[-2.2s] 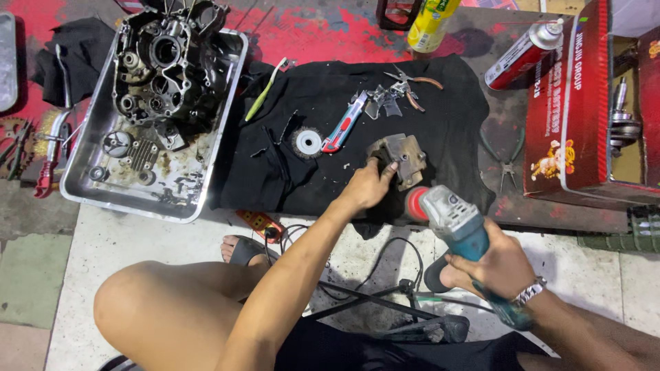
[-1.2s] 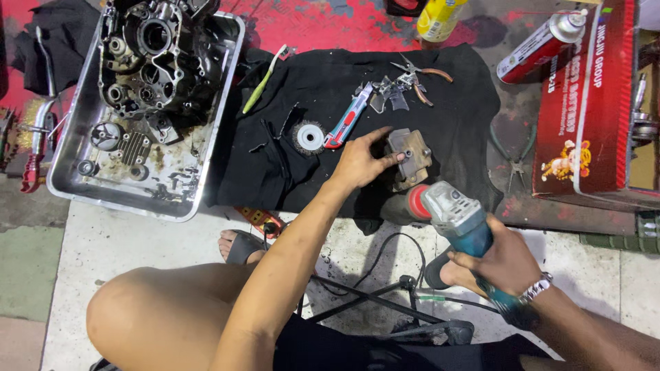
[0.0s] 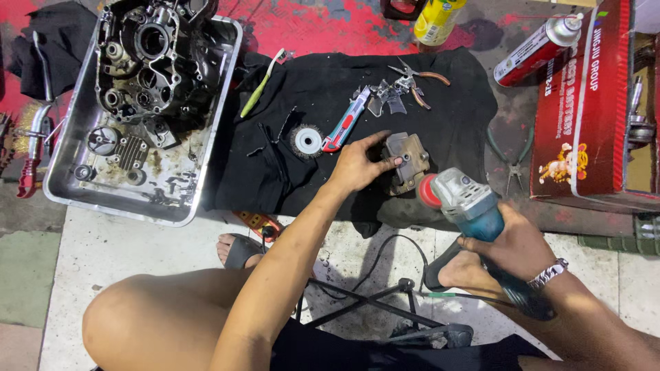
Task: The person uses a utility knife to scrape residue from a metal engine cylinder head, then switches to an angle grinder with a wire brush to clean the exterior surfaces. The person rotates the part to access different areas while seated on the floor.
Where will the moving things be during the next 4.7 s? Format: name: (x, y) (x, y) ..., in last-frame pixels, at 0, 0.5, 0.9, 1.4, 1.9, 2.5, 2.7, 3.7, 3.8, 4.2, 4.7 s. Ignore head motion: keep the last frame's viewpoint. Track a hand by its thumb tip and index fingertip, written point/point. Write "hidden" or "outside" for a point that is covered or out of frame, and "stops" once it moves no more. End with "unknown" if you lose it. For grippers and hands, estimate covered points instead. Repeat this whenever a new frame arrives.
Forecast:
teal angle grinder with red wire brush: (481, 224) (479, 221) (465, 220) (461, 219) (451, 209) (491, 206) (494, 212) (472, 219) (468, 221) (464, 223) (461, 227)
finned metal engine cylinder: (406, 162) (406, 162) (405, 164) (402, 167) (400, 170) (396, 165) stops
left hand: (400, 163)/(386, 130) (400, 164)/(387, 132) (391, 149)/(389, 135) (389, 148)/(387, 137) (384, 149)/(385, 141) (400, 175)/(364, 170) (397, 175)/(367, 164) (389, 184)/(372, 169) (388, 182)/(372, 168) (385, 177)/(371, 167) (391, 180)/(374, 168)
right hand: (462, 243)/(483, 212) (456, 239)/(480, 213) (443, 236)/(469, 211) (440, 229)/(455, 209) (430, 212)/(450, 203) (468, 208)/(491, 192) (470, 217)/(496, 199) (451, 237)/(476, 209) (450, 242)/(475, 207) (442, 240)/(466, 206) (443, 251)/(475, 208)

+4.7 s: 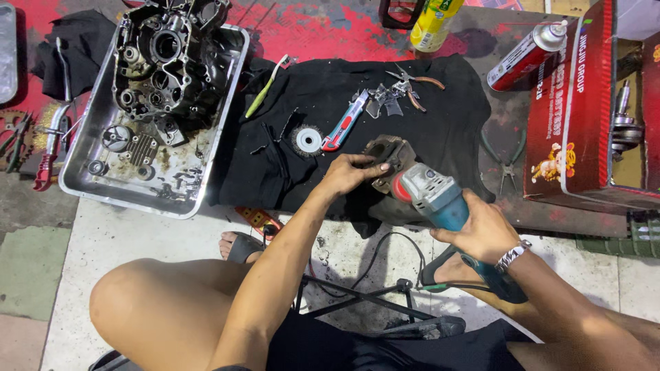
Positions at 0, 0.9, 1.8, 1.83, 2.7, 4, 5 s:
teal angle grinder with red wire brush: (451, 213) (431, 238) (468, 215) (468, 215) (467, 207) (460, 211) (446, 211)
left hand: (385, 170)/(371, 162) (389, 173)/(370, 163) (390, 176)/(373, 164) (390, 177)/(373, 164) (391, 180)/(375, 164) (370, 214)/(349, 191) (374, 265)/(360, 259)
right hand: (434, 235)/(464, 196) (427, 258)/(442, 222) (451, 234)/(472, 207) (450, 234)/(472, 207) (448, 225)/(471, 201) (442, 229)/(471, 203) (428, 229)/(451, 199)

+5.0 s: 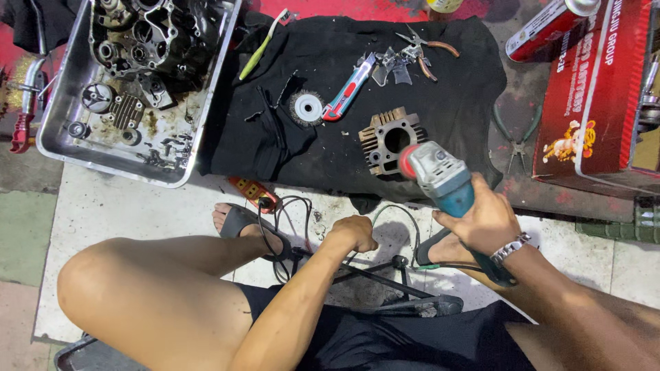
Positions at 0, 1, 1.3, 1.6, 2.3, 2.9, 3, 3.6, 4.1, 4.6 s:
teal angle grinder with red wire brush: (456, 198) (473, 196) (464, 177) (434, 167) (432, 154) (421, 159) (421, 165) (423, 174) (426, 173) (478, 172)
left hand: (373, 248)/(359, 241) (377, 248)/(362, 243) (377, 248)/(362, 242) (378, 246)/(365, 238) (373, 247)/(364, 241) (376, 247)/(367, 238) (374, 248)/(366, 240) (370, 249)/(366, 241) (375, 246)/(364, 237) (391, 146)/(330, 123)
right hand: (436, 216)/(462, 185) (450, 211)/(482, 180) (445, 197)/(478, 171) (417, 190)/(447, 155) (416, 175)/(444, 141) (406, 180)/(434, 142) (406, 185)/(435, 148) (411, 198)/(441, 152) (414, 197)/(441, 156) (457, 187)/(491, 159)

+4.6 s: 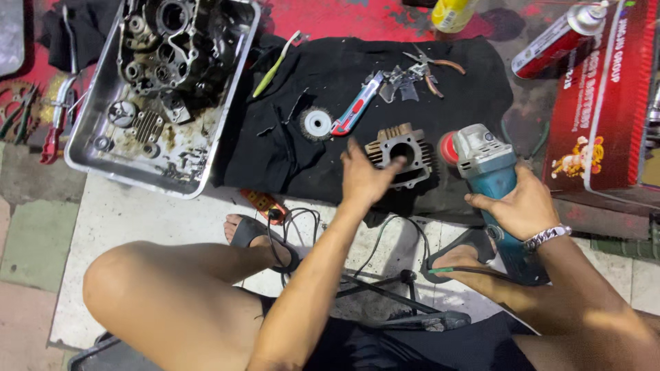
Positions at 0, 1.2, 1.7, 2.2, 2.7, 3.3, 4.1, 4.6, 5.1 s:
teal angle grinder with red wire brush: (492, 187) (471, 215) (448, 229) (437, 242) (397, 254) (391, 245) (373, 225) (394, 248) (411, 250)
finned metal engine cylinder: (400, 156) (378, 169) (385, 168) stops
left hand: (404, 159)/(345, 136) (357, 208)/(343, 169) (354, 203)/(354, 164) (339, 230)/(327, 233) (398, 267)/(389, 258) (391, 258)/(379, 245) (372, 236)/(360, 225) (395, 263)/(385, 250) (407, 266)/(398, 254)
right hand: (470, 200)/(506, 173) (452, 229)/(477, 204) (435, 248)/(458, 212) (425, 261)/(445, 223) (398, 270)/(408, 223) (384, 261)/(404, 216) (370, 243)/(394, 207) (391, 268)/(414, 219) (407, 272)/(424, 221)

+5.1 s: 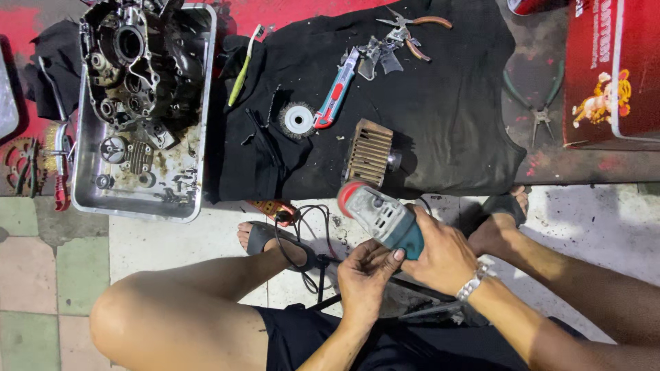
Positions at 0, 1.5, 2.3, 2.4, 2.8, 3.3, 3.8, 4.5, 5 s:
teal angle grinder with red wire brush: (403, 236) (449, 219) (442, 190) (442, 188) (449, 176) (437, 195) (429, 203) (444, 190) (456, 175)
left hand: (399, 256)/(392, 242) (332, 157)/(355, 117) stops
right hand: (403, 260)/(415, 201) (438, 243)/(453, 188) (427, 217)/(440, 164) (425, 215)/(440, 163) (432, 203)/(452, 155) (421, 220)/(438, 170) (412, 228)/(429, 183) (425, 216)/(446, 172) (434, 200)/(463, 157)

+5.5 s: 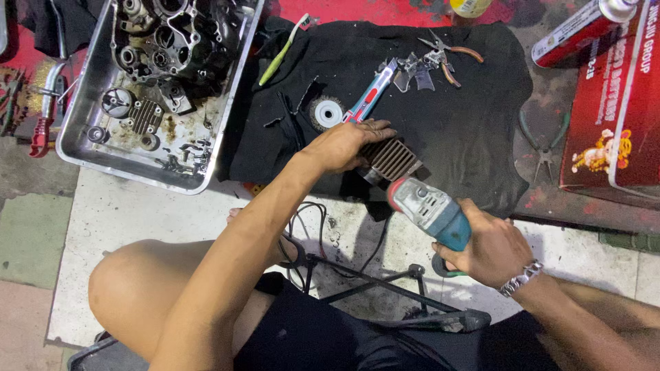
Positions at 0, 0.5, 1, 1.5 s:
finned metal engine cylinder: (392, 161) (399, 151) (403, 147) (402, 153)
left hand: (359, 165)/(394, 131) (371, 159)/(401, 119) (382, 158)/(401, 117) (378, 166)/(396, 125)
right hand: (437, 250)/(465, 200) (431, 250)/(454, 214) (427, 245)/(449, 209) (426, 245)/(454, 201)

